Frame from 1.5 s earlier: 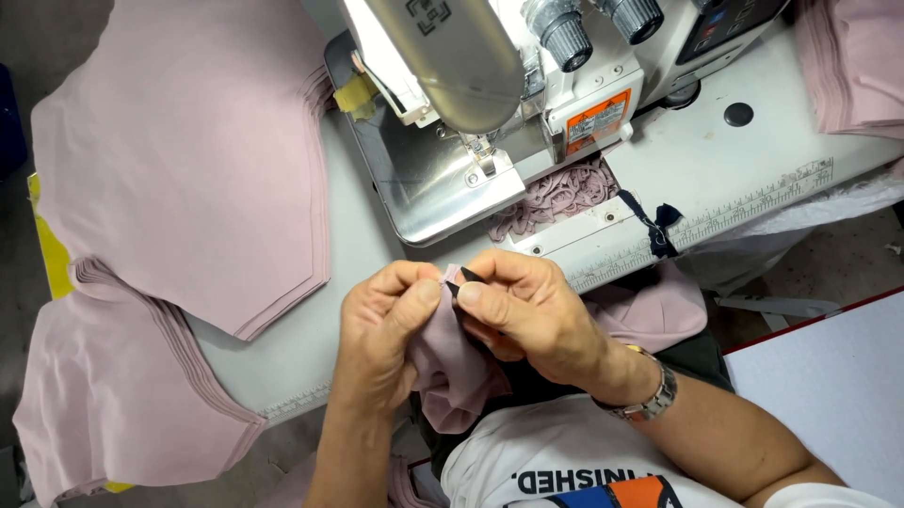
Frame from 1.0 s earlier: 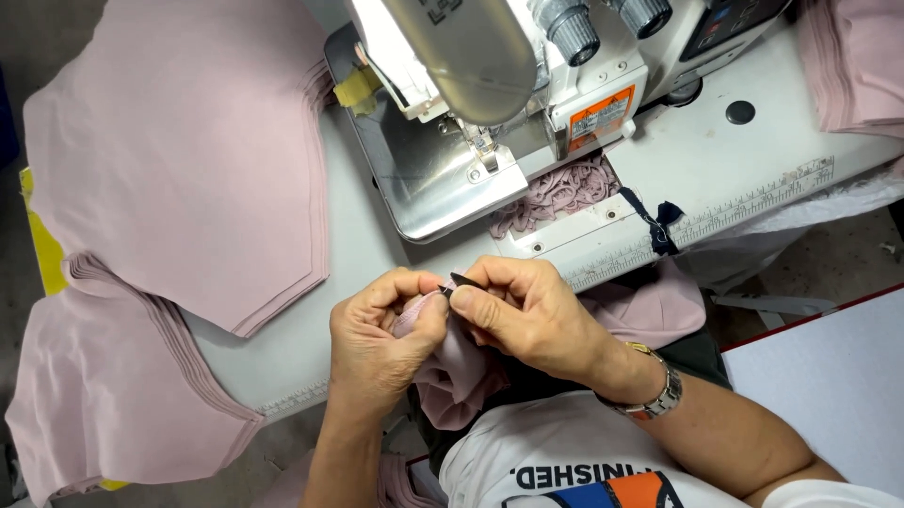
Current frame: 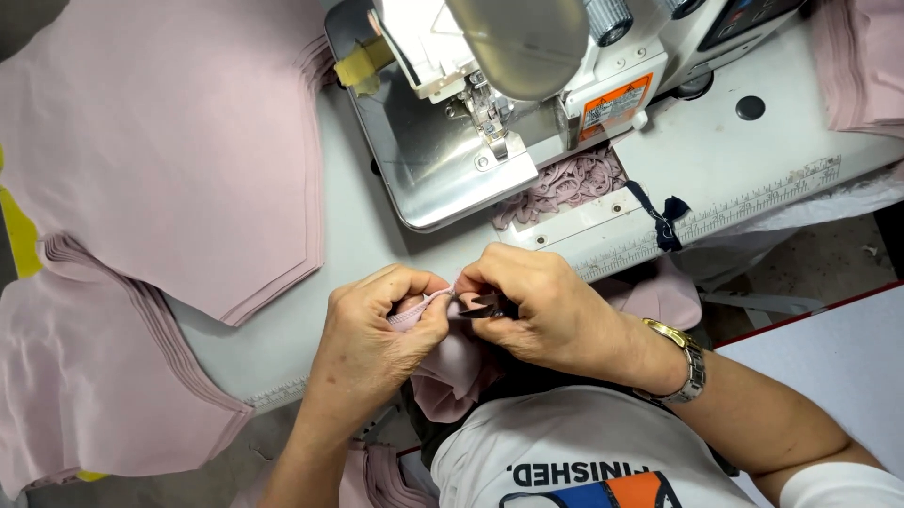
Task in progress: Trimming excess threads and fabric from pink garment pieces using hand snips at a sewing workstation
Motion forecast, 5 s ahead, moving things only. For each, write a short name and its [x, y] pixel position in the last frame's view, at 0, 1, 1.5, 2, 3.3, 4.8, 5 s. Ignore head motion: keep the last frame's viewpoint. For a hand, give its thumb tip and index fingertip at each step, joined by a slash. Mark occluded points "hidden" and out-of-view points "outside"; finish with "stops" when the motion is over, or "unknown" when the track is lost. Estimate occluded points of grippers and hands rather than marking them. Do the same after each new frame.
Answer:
black thread snips: [489, 306] [507, 279] [501, 299] [498, 330] [514, 418] [538, 341] [509, 358]
left hand: [442, 301]/[446, 301] [454, 306]/[457, 296] [455, 340]/[451, 337] [456, 377]/[452, 370] [466, 414]/[457, 421] [450, 384]/[454, 380] [452, 382]/[457, 380]
right hand: [462, 313]/[473, 300] [469, 306]/[477, 308] [470, 341]/[478, 336] [470, 369]/[475, 365] [516, 417]/[489, 405] [499, 337]/[498, 348] [478, 366]/[461, 340]

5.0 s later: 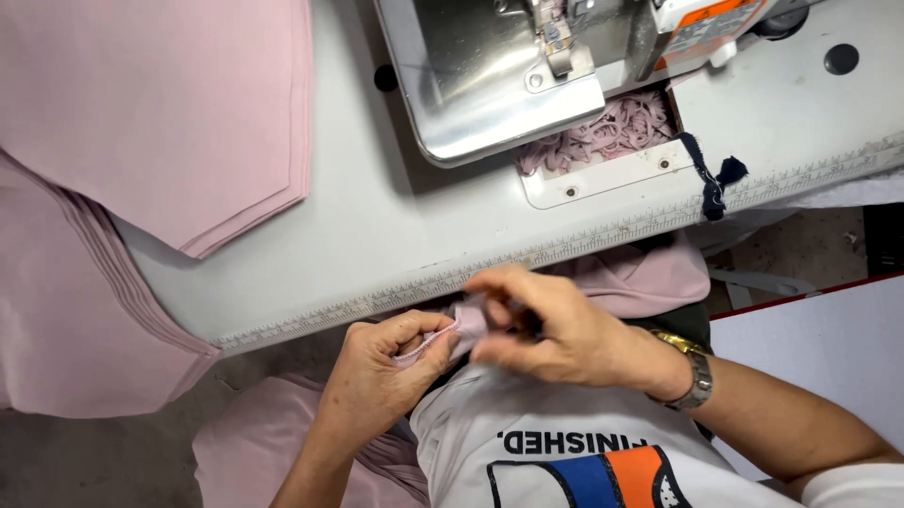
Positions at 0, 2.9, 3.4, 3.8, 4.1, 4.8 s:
pink garment piece: [459, 325] [562, 260] [463, 291] [443, 282] [415, 272] [382, 266]
black thread snips: [523, 319] hidden [612, 195] [594, 174] [583, 181] [578, 161]
left hand: [453, 339]/[459, 337] [502, 251]/[487, 271] [377, 245]/[389, 248] [348, 194]/[352, 198] [188, 113]/[194, 126] outside
right hand: [488, 325]/[469, 294] [583, 302]/[533, 175] [544, 199]/[545, 212] [522, 182]/[519, 185] [515, 204]/[517, 212] [502, 204]/[505, 207]

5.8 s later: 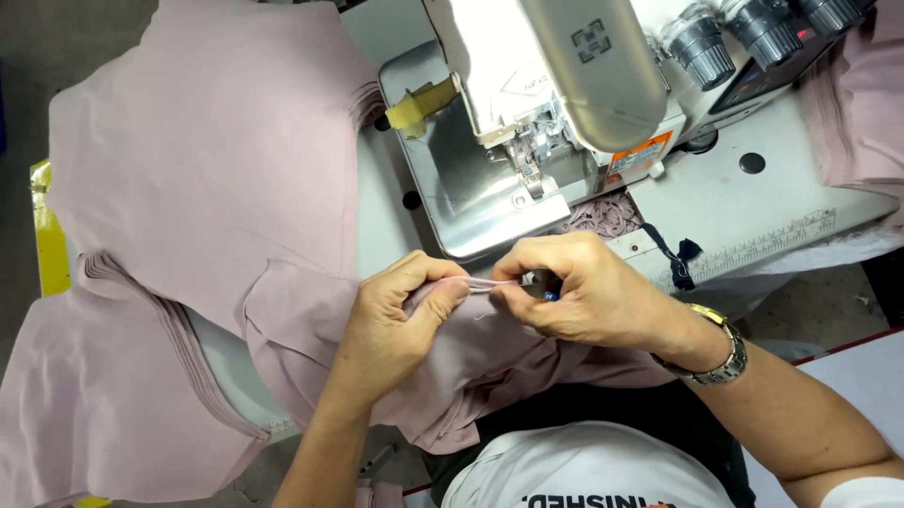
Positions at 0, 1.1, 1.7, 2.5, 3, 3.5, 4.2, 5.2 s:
pink garment piece: [438, 360] [457, 365] [459, 355] [448, 350] [450, 365] [453, 366] [458, 366] [470, 370]
black thread snips: [542, 285] [518, 292] [574, 281] [496, 321] [483, 310] [484, 312] [494, 315] [538, 294]
left hand: [468, 285]/[473, 284] [471, 277]/[478, 273] [458, 304]/[464, 300] [428, 286]/[433, 288] [448, 296]/[455, 295] [452, 300]/[459, 294] [451, 301]/[459, 296] [465, 326]/[472, 324]
right hand: [495, 291]/[498, 293] [507, 297]/[493, 301] [525, 278]/[532, 276] [485, 332]/[468, 325] [467, 310]/[448, 304] [470, 309]/[452, 308] [474, 308]/[461, 311] [498, 302]/[494, 303]

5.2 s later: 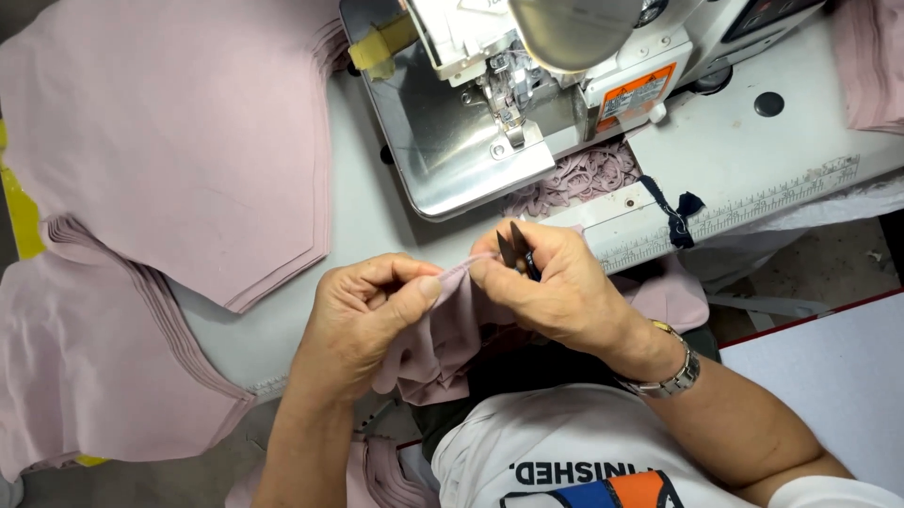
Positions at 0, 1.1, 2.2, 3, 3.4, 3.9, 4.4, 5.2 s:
pink garment piece: [445, 336] [442, 334] [451, 337] [457, 337] [464, 335] [469, 328] [468, 331] [451, 376]
black thread snips: [520, 254] [473, 283] [483, 288] [479, 289] [500, 281] [528, 271] [524, 280] [523, 325]
left hand: [440, 290]/[447, 287] [429, 281]/[439, 276] [457, 291]/[461, 291] [456, 309]/[458, 302] [459, 318]/[465, 309] [450, 307]/[463, 297] [456, 310]/[464, 303] [484, 341]/[479, 346]
right hand: [476, 264]/[472, 264] [463, 282]/[443, 283] [467, 287]/[461, 297] [478, 292]/[489, 322] [494, 261]/[493, 293] [486, 283]/[496, 315] [483, 305]/[488, 310] [481, 330]/[479, 344]

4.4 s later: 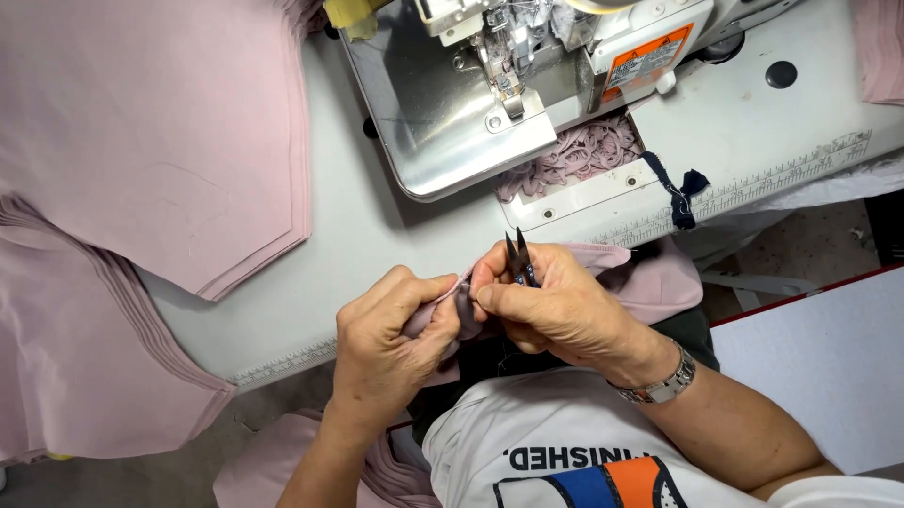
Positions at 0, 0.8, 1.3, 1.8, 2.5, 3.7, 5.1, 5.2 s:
pink garment piece: [460, 317] [443, 365] [457, 351] [458, 340] [473, 328] [474, 337] [423, 347] [412, 348]
black thread snips: [520, 262] [519, 311] [535, 357] [541, 329] [568, 304] [656, 292] [717, 166] [670, 188]
left hand: [447, 295]/[456, 288] [477, 327]/[472, 332] [466, 361]/[486, 361] [473, 347]/[474, 354] [462, 344]/[458, 355] [375, 340]/[403, 336] [319, 325]/[351, 350] [271, 324]/[302, 345]
right hand: [477, 290]/[482, 294] [475, 316]/[473, 331] [538, 357]/[522, 364] [552, 336]/[502, 324] [545, 318]/[531, 306] [599, 276]/[600, 284] [659, 123]/[642, 152] [842, 90]/[822, 104]

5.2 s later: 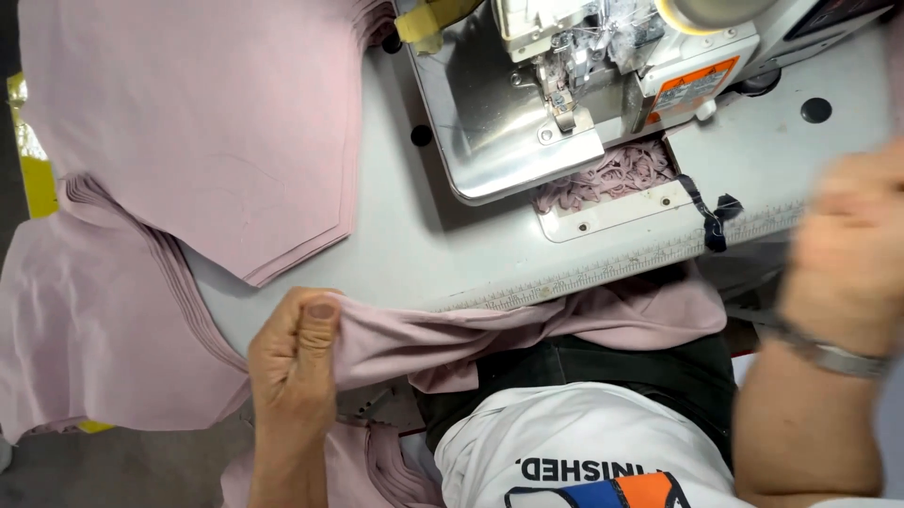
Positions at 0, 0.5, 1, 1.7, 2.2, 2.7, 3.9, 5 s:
pink garment piece: [452, 341] [423, 323] [399, 314] [480, 314] [483, 315] [450, 330] [439, 327] [451, 315]
black thread snips: [717, 203] [594, 249] [494, 287] [605, 243] [643, 188] [486, 262] [532, 272] hidden
left hand: [324, 305]/[347, 329] [240, 240]/[258, 263] [262, 231]/[280, 254] [471, 281]/[476, 273] [447, 237]/[460, 247] [429, 226]/[440, 239] [323, 213]/[341, 226] [386, 284]/[398, 251]

